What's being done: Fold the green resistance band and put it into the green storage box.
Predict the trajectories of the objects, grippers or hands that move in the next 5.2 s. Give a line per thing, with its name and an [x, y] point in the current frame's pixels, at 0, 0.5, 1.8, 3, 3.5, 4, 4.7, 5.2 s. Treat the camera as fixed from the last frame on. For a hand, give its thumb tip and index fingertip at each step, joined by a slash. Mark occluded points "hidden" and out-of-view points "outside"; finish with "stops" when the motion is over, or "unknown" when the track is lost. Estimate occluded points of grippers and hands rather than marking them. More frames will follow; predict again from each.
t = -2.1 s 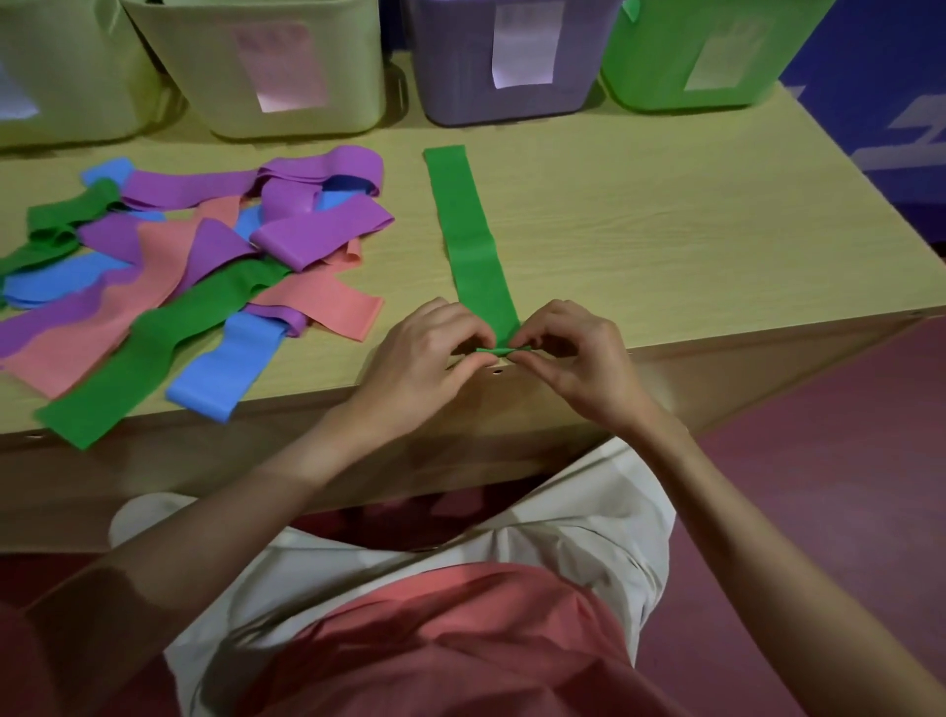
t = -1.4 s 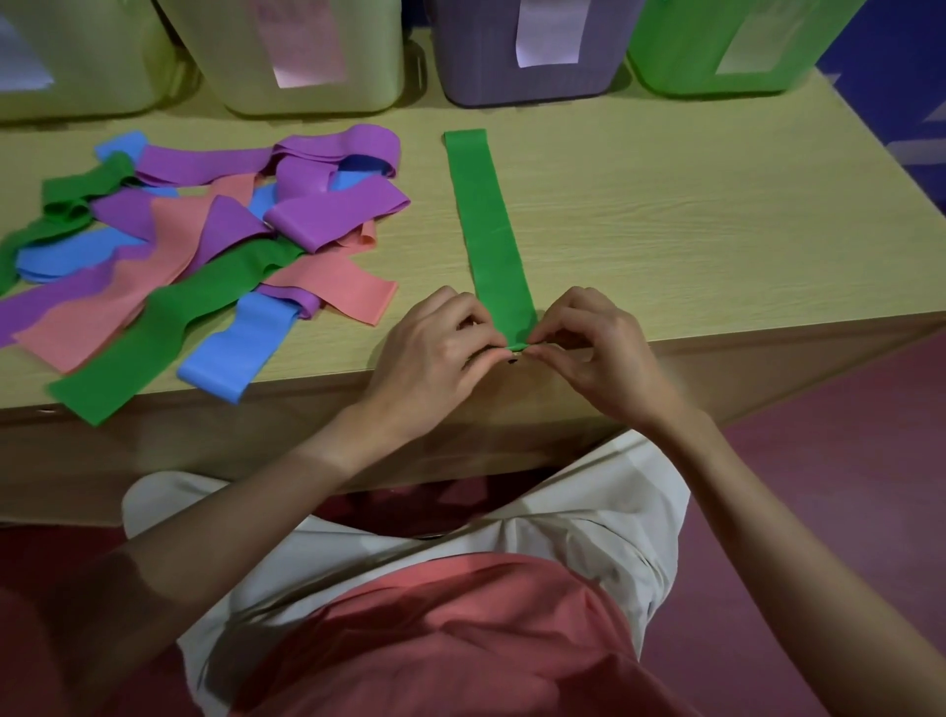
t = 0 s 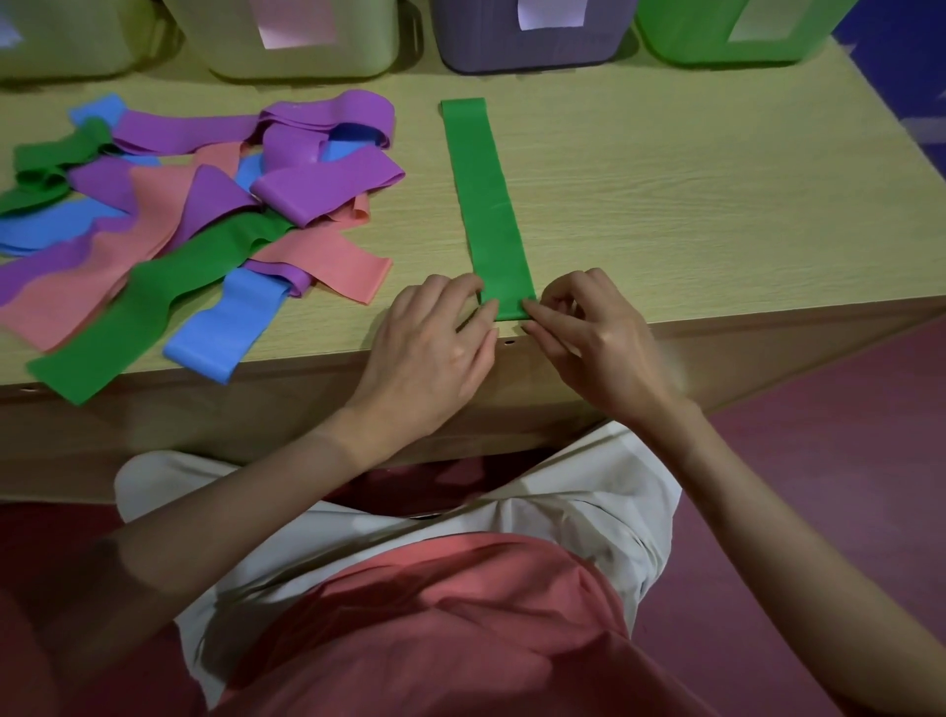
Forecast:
green resistance band: [486, 211] [485, 209] [483, 194] [482, 187] stops
left hand: [487, 324]/[482, 300] [488, 329]/[480, 278] [478, 277]/[472, 273] [480, 266]/[478, 254] [474, 265]/[468, 263] [483, 261]/[475, 246] [488, 245]/[482, 223] [488, 252]/[477, 238]
right hand: [534, 312]/[533, 299] [523, 295]/[528, 286] [520, 287]/[523, 276] [517, 264]/[518, 262] [513, 264]/[514, 255] [513, 253]/[518, 250] [511, 252]/[515, 244] [511, 250]/[517, 240]

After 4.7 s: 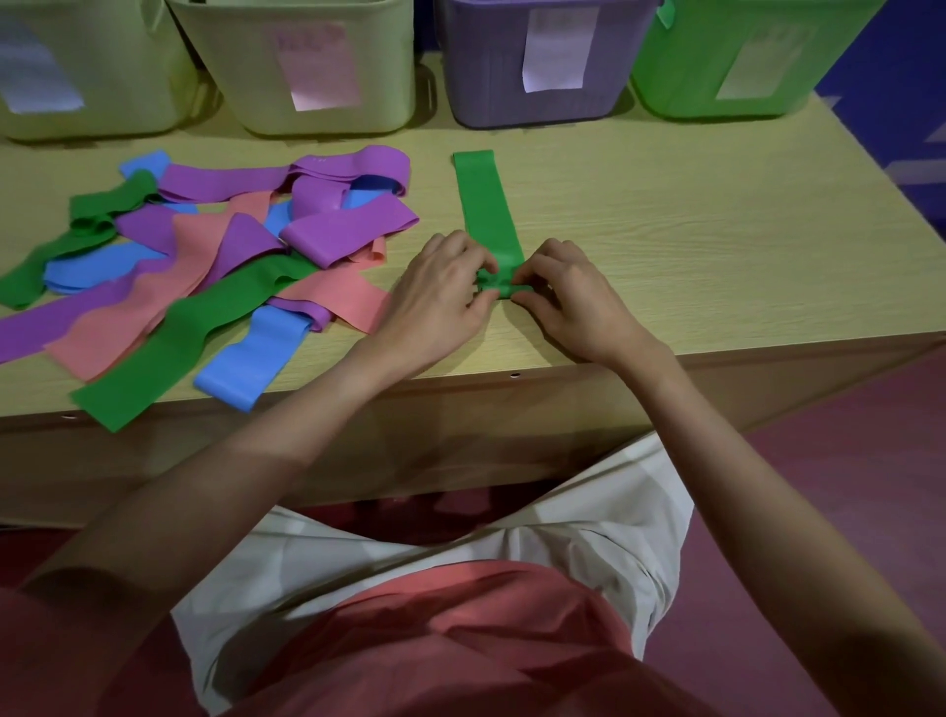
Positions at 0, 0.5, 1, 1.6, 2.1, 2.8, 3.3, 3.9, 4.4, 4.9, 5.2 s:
green resistance band: [489, 226] [487, 228] [486, 228] [486, 223] [485, 222] [484, 243] [483, 245] [489, 234] [493, 222] [489, 241] [488, 227]
left hand: [495, 285]/[490, 264] [495, 290]/[485, 278] [491, 282]/[481, 273] [484, 277]/[481, 265] [485, 271]/[478, 254] [469, 287]/[464, 270] [467, 257]/[461, 242] [474, 212]/[473, 194] [476, 191]/[478, 159] [472, 187]/[474, 165] [459, 180]/[472, 174]
right hand: [517, 291]/[520, 283] [516, 289]/[522, 279] [517, 293]/[520, 272] [516, 289]/[521, 270] [511, 281]/[514, 260] [503, 301]/[508, 282] [508, 265]/[509, 250] [513, 215]/[514, 203] [520, 192]/[521, 184] [518, 188]/[518, 185] [507, 197]/[512, 170]

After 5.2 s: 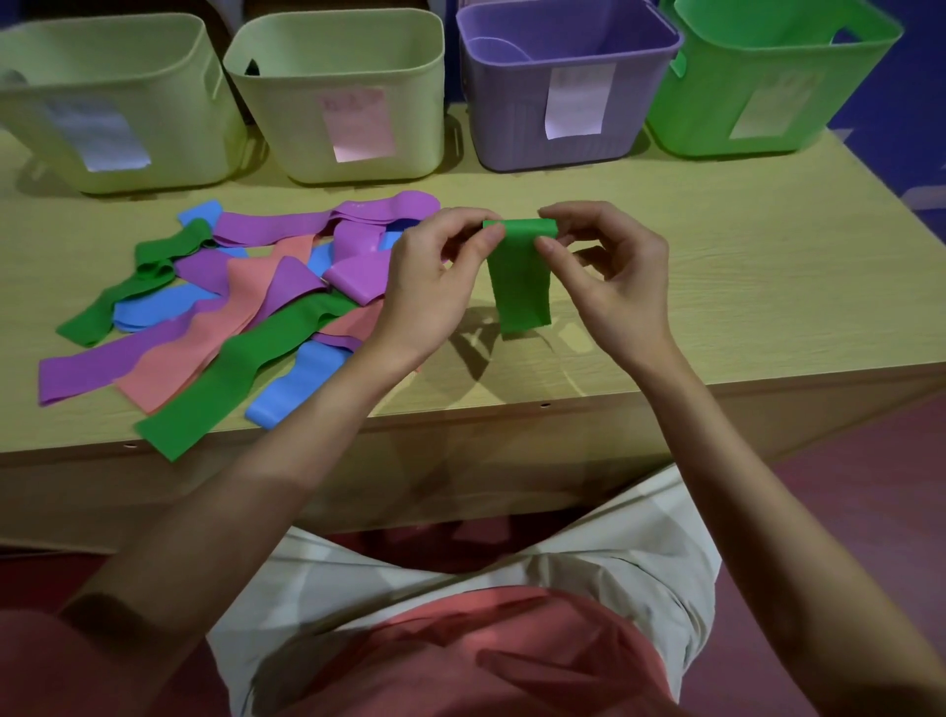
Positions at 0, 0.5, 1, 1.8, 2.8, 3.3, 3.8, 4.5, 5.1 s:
green resistance band: [520, 269] [521, 268] [522, 275] [519, 267] [527, 269] [529, 262] [530, 263] [537, 239] [680, 65]
left hand: [494, 228]/[505, 221] [502, 239]/[508, 216] [512, 246]/[516, 218] [505, 234]/[510, 226] [511, 243]/[514, 227] [510, 246]/[513, 232] [504, 255]/[514, 255] [518, 262]/[527, 242] [655, 97]/[651, 95]
right hand: [539, 242]/[543, 217] [551, 238]/[551, 221] [542, 247]/[542, 224] [539, 250]/[543, 219] [552, 251]/[548, 239] [551, 252]/[551, 242] [549, 257]/[551, 241] [554, 250]/[559, 231] [682, 83]/[696, 67]

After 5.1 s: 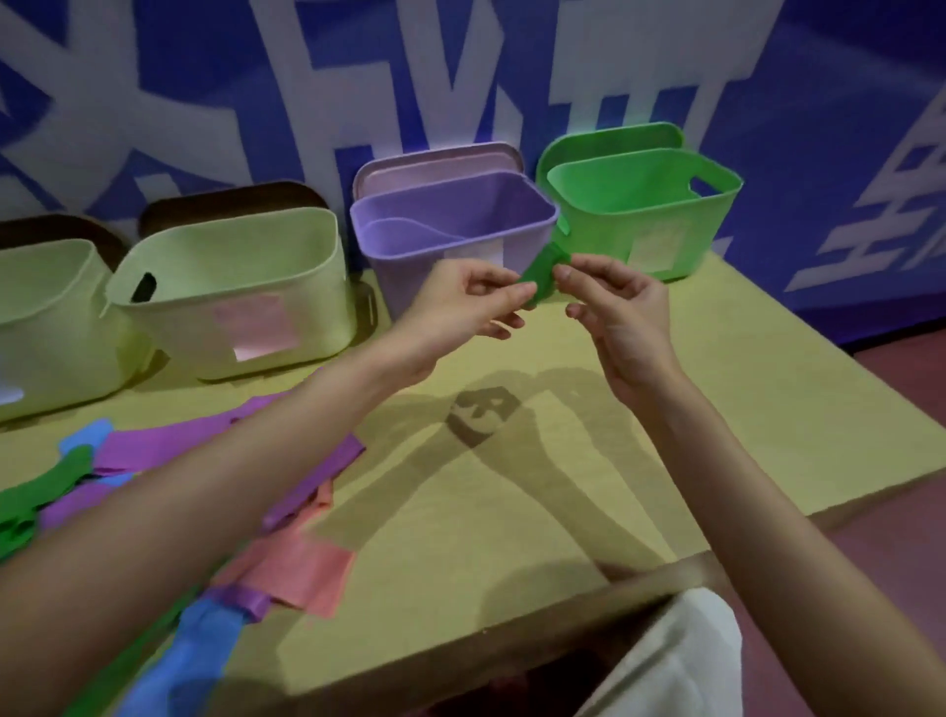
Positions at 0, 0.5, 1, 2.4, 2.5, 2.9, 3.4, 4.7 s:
green resistance band: [544, 273] [643, 129] [630, 215] [629, 212] hidden hidden hidden hidden
green resistance band: [133, 658] [133, 658] [133, 658] [133, 658] [133, 658] [133, 658] [94, 655] [112, 346]
left hand: [532, 291]/[529, 287] [566, 184]/[559, 171] [598, 206]/[559, 194] [550, 169]/[529, 153] [511, 177]/[496, 148] [299, 345]/[289, 305] outside/[9, 698] outside
right hand: [554, 277]/[562, 264] [648, 122]/[656, 122] [631, 210]/[632, 193] [594, 138]/[606, 144] [566, 137]/[576, 142] [429, 300]/[442, 271] [179, 601]/[150, 549] [187, 460]/[167, 450]

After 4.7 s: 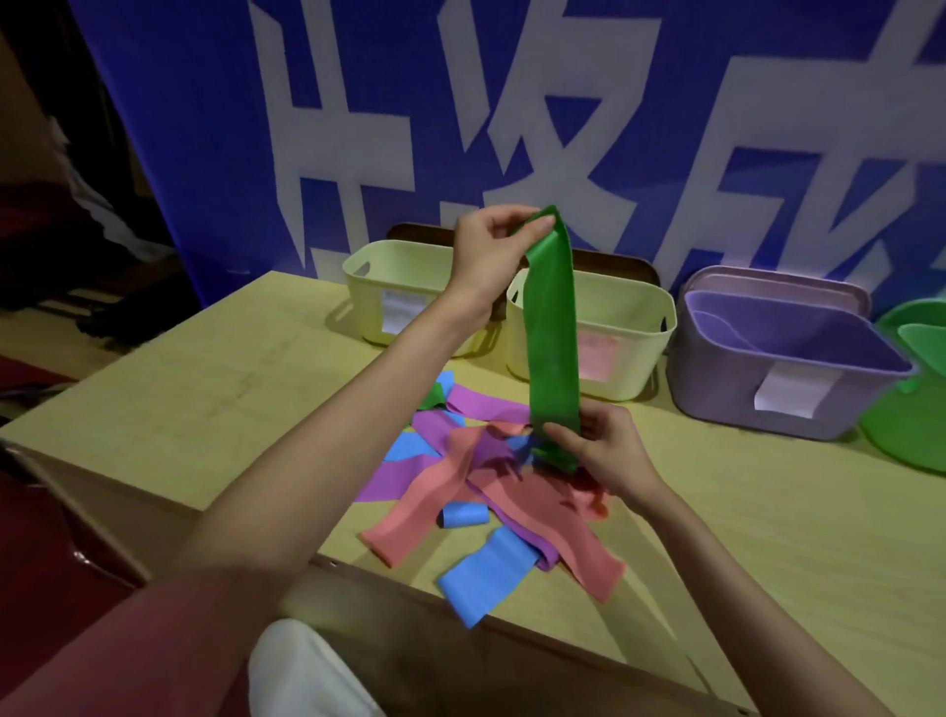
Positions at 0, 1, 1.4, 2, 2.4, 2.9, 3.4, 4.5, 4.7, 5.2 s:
green resistance band: [553, 337] [631, 476] [657, 457] [655, 485] [663, 481] [666, 481] [661, 486] stops
left hand: [544, 227]/[540, 221] [594, 392]/[595, 380] [703, 377]/[717, 379] [696, 526]/[699, 526] [691, 585]/[691, 567] [698, 579]/[697, 566] [707, 601]/[702, 580] [705, 599]/[708, 580] [704, 584]/[702, 567] [707, 586]/[708, 562]
right hand: [547, 429]/[541, 416] [795, 544]/[794, 532] [761, 557]/[758, 559] [745, 584]/[729, 585] [733, 582]/[723, 574] [721, 591]/[725, 569] [728, 600]/[736, 589] [740, 606]/[739, 596] [743, 600]/[739, 588] [740, 598]/[738, 587]

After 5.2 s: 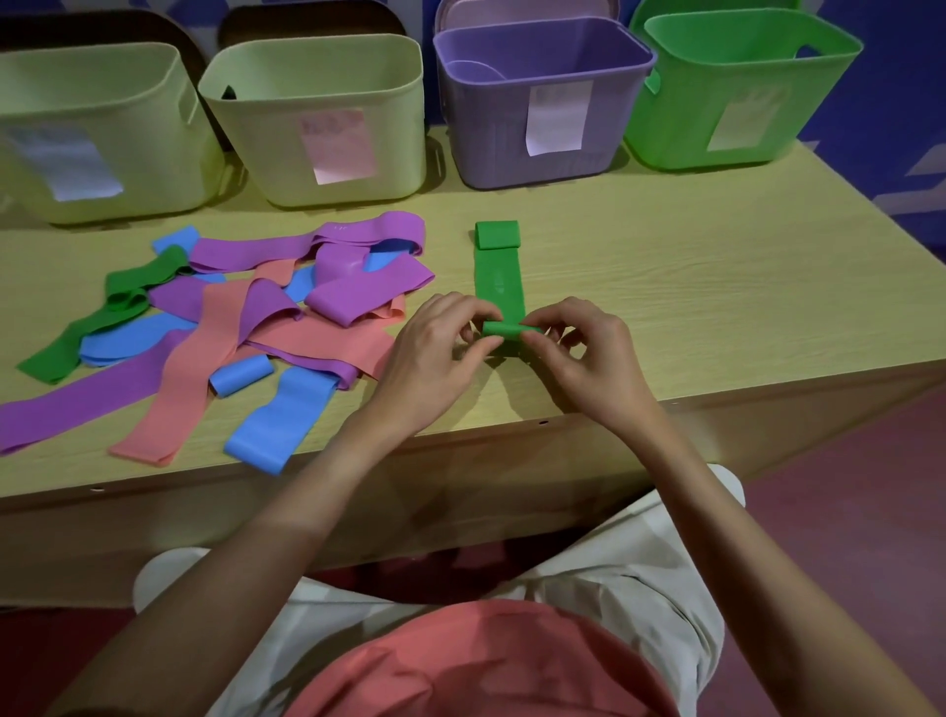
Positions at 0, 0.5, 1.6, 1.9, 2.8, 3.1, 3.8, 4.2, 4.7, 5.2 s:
green resistance band: [500, 285] [501, 290] [502, 302] [502, 304] [512, 249] [504, 206] [497, 105] [490, 88] stops
left hand: [496, 335]/[494, 314] [493, 331]/[495, 307] [489, 334]/[493, 324] [493, 339]/[497, 324] [498, 199]/[503, 197] [487, 108]/[498, 116] outside outside [475, 19]/outside [472, 18]/outside
right hand: [526, 334]/[525, 325] [529, 328]/[524, 321] [524, 341]/[520, 328] [527, 337]/[519, 333] [536, 212]/[532, 212] [530, 125]/[528, 114] [516, 16]/outside [505, 1]/outside [511, 18]/[506, 11] [507, 26]/[504, 16]

